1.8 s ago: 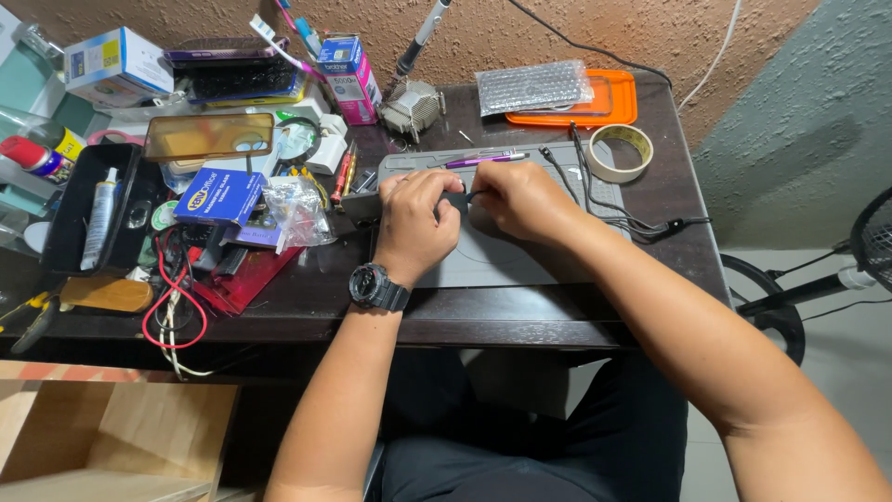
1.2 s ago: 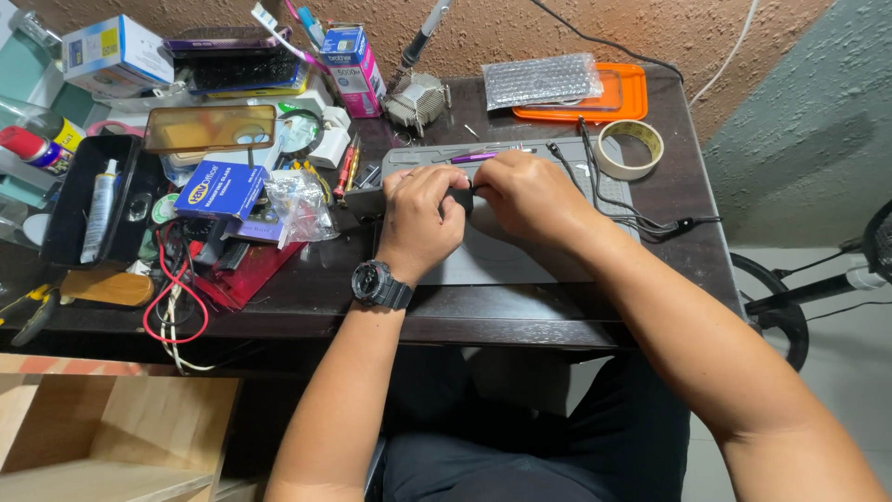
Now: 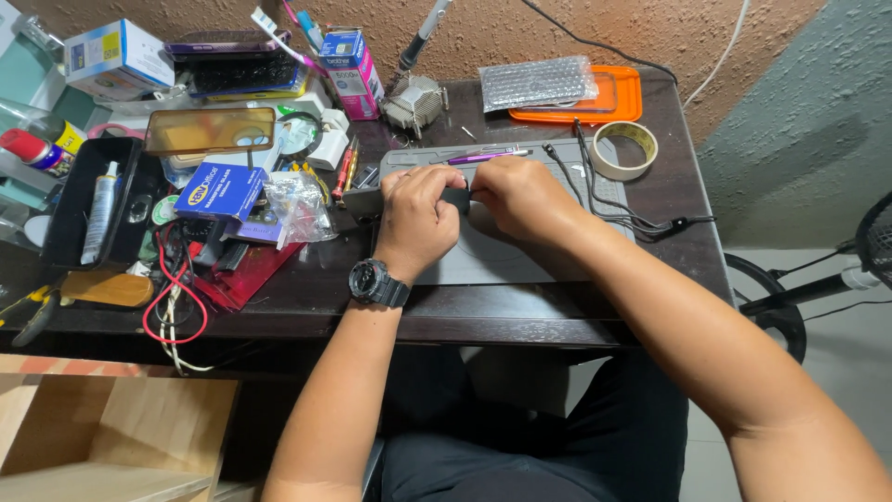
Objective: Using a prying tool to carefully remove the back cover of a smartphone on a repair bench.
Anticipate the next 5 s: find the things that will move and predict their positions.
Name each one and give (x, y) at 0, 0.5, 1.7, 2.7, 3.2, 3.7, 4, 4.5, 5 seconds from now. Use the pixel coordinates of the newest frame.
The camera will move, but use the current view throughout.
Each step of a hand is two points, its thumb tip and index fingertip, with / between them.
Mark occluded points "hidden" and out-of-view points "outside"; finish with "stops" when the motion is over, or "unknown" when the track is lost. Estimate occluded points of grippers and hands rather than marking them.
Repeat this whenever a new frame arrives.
right hand: (479, 192)/(481, 192) (483, 196)/(483, 193) (490, 209)/(487, 202) (480, 189)/(478, 184) (481, 197)/(481, 198) (485, 204)/(487, 200) (482, 205)/(485, 198) stops

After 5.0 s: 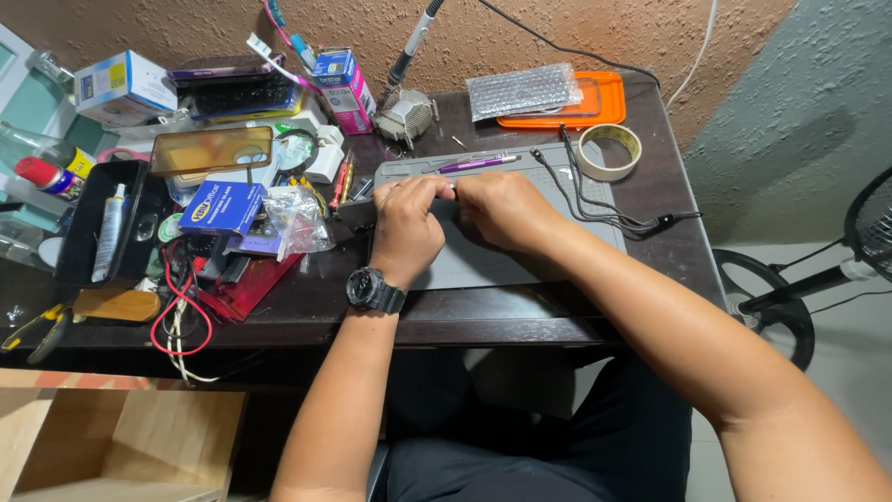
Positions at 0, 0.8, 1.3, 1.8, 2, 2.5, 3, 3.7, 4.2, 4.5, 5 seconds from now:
right hand: (469, 208)/(469, 206) (466, 208)/(465, 209) (475, 215)/(475, 208) (489, 199)/(483, 196) (483, 202)/(479, 201) (474, 207)/(474, 206) (473, 208)/(477, 209) (474, 214)/(476, 213) (479, 202)/(480, 203) (471, 210)/(473, 210) (470, 214)/(473, 216)

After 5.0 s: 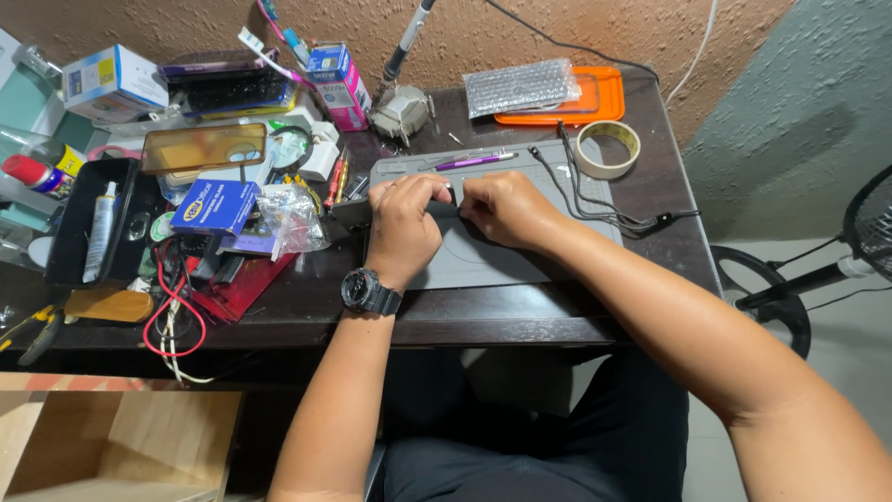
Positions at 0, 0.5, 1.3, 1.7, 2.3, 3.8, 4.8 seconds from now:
dark grey smartphone: (396, 212) (396, 212) (414, 187) (435, 191) (435, 188) (434, 183) (434, 175)
small blue prying pick: (460, 211) (454, 199) (443, 175) (447, 139) hidden (439, 136) (443, 127)
left hand: (414, 209)/(447, 206) (417, 213)/(449, 207) (398, 183)/(405, 180) (414, 138)/(398, 153) (417, 127)/(397, 154) (415, 121)/(394, 150) (417, 138)/(432, 129)
right hand: (469, 213)/(472, 215) (471, 213)/(468, 210) (459, 184)/(455, 180) (465, 136)/(462, 135) (435, 142)/(437, 142) (454, 126)/(453, 140) (454, 119)/(446, 125)

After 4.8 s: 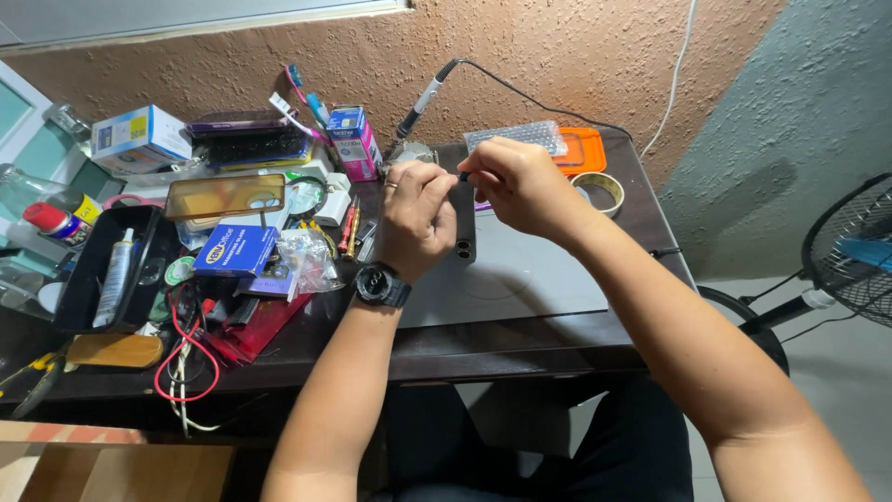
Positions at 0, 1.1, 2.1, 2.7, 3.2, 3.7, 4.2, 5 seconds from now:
small blue prying pick: (464, 177) (477, 183) (484, 180) (476, 185) (477, 188) (478, 192) (486, 200) (482, 204)
left hand: (443, 187)/(457, 179) (443, 194)/(460, 183) (453, 196)/(469, 182) (451, 198)/(468, 185) (452, 197)/(469, 185) (451, 200)/(468, 189) (454, 200)/(465, 196) (458, 199)/(459, 205)
right hand: (473, 170)/(467, 175) (489, 180)/(488, 184) (494, 179)/(487, 175) (488, 180)/(486, 182) (487, 188)/(491, 188) (485, 192)/(485, 192) (494, 200)/(494, 197) (491, 205)/(487, 208)

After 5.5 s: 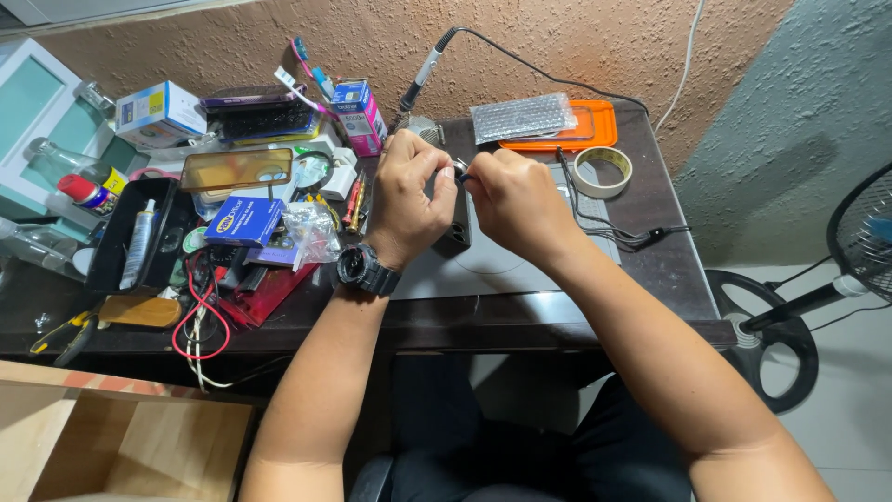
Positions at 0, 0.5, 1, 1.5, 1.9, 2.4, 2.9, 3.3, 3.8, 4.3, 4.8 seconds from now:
small blue prying pick: (464, 179) (464, 182) (464, 190) (465, 198) (474, 196) (472, 197) (470, 198) stops
left hand: (446, 170)/(446, 176) (444, 170)/(443, 177) (443, 174)/(441, 183) (441, 180)/(438, 188) (438, 185)/(435, 190) (435, 186)/(439, 191) (452, 173)/(445, 185) stops
right hand: (480, 177)/(477, 184) (482, 185)/(478, 197) (477, 198)/(478, 208) (473, 205)/(473, 209) (484, 200)/(481, 206) (478, 199)/(474, 193) (478, 196)/(474, 199) (473, 197)/(467, 199) (474, 198)/(472, 209) (475, 201)/(471, 207) (478, 207)/(472, 211)

